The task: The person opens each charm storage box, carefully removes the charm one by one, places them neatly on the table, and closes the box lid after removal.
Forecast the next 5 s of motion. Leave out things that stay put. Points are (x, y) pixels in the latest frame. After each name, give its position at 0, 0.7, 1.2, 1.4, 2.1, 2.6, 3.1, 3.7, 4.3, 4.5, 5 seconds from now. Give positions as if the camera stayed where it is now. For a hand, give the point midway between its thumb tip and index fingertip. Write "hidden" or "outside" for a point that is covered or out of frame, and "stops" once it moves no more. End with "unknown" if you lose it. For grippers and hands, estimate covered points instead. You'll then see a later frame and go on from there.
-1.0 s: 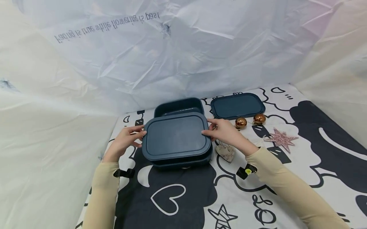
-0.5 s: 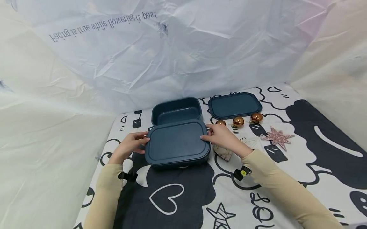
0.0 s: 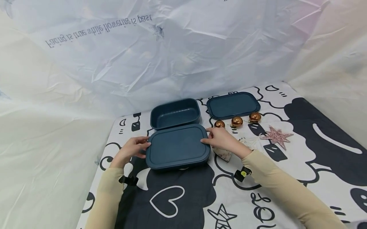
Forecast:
dark teal box lid: (233, 105) (233, 105) (233, 105) (233, 105) (233, 105) (233, 105) (233, 105) (233, 105) (235, 105) (235, 105) (237, 94)
left hand: (150, 141) (150, 142) (151, 141) (151, 141) (161, 110) (191, 83) (213, 77) (214, 95) (213, 98) (213, 98) (214, 88)
right hand: (205, 136) (203, 134) (203, 135) (203, 135) (222, 116) (260, 81) (273, 71) (261, 94) (258, 100) (259, 100) (261, 89)

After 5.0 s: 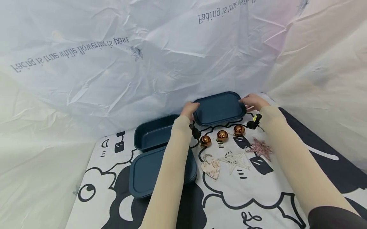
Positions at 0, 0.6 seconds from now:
dark teal box lid: (220, 108) (213, 96)
left hand: (198, 102) (187, 90)
right hand: (243, 101) (242, 86)

